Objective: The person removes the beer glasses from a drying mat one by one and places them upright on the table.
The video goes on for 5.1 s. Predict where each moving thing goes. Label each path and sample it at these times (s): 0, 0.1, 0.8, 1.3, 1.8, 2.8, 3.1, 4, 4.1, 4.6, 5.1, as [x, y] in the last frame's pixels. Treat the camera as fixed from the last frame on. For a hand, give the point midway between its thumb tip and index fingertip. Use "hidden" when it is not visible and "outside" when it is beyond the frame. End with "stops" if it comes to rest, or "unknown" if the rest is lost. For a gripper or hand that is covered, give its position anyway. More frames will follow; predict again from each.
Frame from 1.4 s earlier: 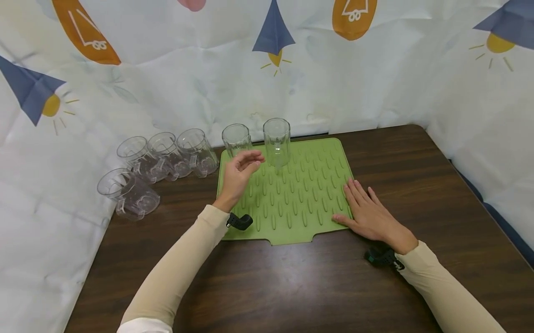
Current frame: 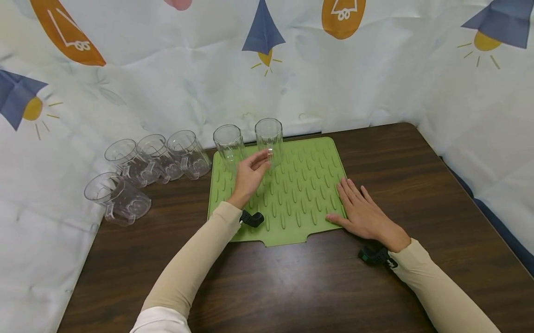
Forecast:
clear beer glass with handle: [270, 142] [270, 142] [270, 142] [269, 143] [264, 141] [263, 156] [264, 161] [259, 168] [259, 168] [257, 173] [258, 176]
left hand: [261, 156] [262, 156] [265, 159] [265, 161] [255, 159] [250, 170] [250, 176] [241, 189] [240, 191] [237, 199] [241, 205]

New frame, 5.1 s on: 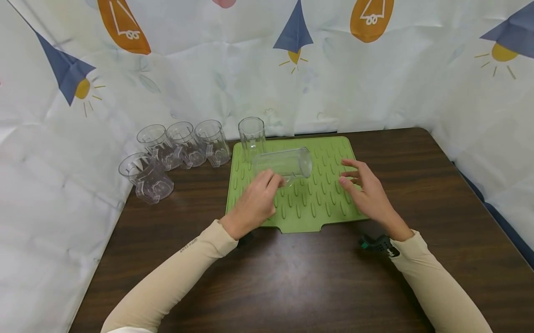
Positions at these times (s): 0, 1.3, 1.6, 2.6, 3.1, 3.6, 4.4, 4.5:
clear beer glass with handle: [283, 164] [290, 174] [290, 175] [292, 179] [293, 175] [298, 171] stops
left hand: [265, 190] [284, 202] [286, 204] [290, 208] [285, 200] [265, 190] [266, 192] [268, 193]
right hand: [335, 169] [309, 179] [307, 181] [306, 184] [310, 181] [315, 178] stops

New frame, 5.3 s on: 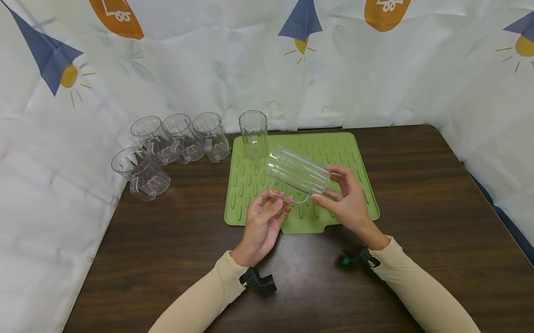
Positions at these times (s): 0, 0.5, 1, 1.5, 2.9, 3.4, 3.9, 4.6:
clear beer glass with handle: [298, 172] [295, 174] [293, 175] [292, 176] [270, 174] [252, 171] [235, 169] [211, 169]
left hand: [272, 198] [270, 198] [266, 198] [265, 198] [247, 199] [231, 195] [214, 193] [192, 194]
right hand: [315, 183] [310, 185] [308, 184] [309, 182] [338, 186] [342, 191] unknown

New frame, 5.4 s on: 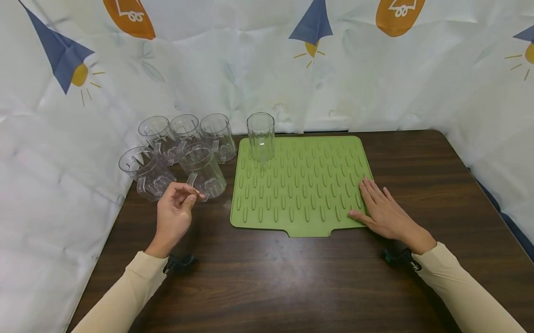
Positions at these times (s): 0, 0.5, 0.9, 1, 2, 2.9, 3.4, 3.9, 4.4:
clear beer glass with handle: [203, 171] [200, 172] [195, 171] [194, 171] [190, 171] stops
left hand: [184, 194] [182, 195] [178, 195] [178, 196] [175, 196] [171, 198] [167, 197] [153, 194] [149, 184]

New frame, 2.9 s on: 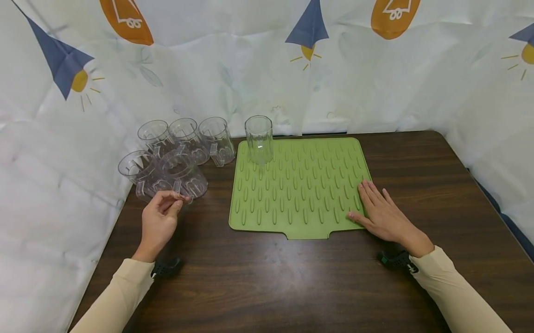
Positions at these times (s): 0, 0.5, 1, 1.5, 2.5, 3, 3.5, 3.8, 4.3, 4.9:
left hand: [170, 201] [165, 200] [152, 197] [148, 187] [196, 166] [221, 160] [233, 161] [240, 159] [245, 157] [249, 154]

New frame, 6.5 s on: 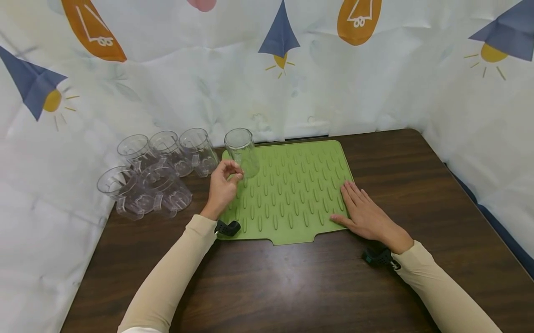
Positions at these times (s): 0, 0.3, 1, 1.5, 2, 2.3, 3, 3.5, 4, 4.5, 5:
clear beer glass with handle: [242, 153] [242, 156] [245, 162] [253, 167] [260, 169] [263, 170] [269, 174] [270, 176] [270, 176] [270, 180] [270, 182]
left hand: [231, 171] [231, 174] [231, 181] [236, 188] [241, 190] [243, 193] [245, 196] [243, 201] [245, 203] [250, 209] [259, 208]

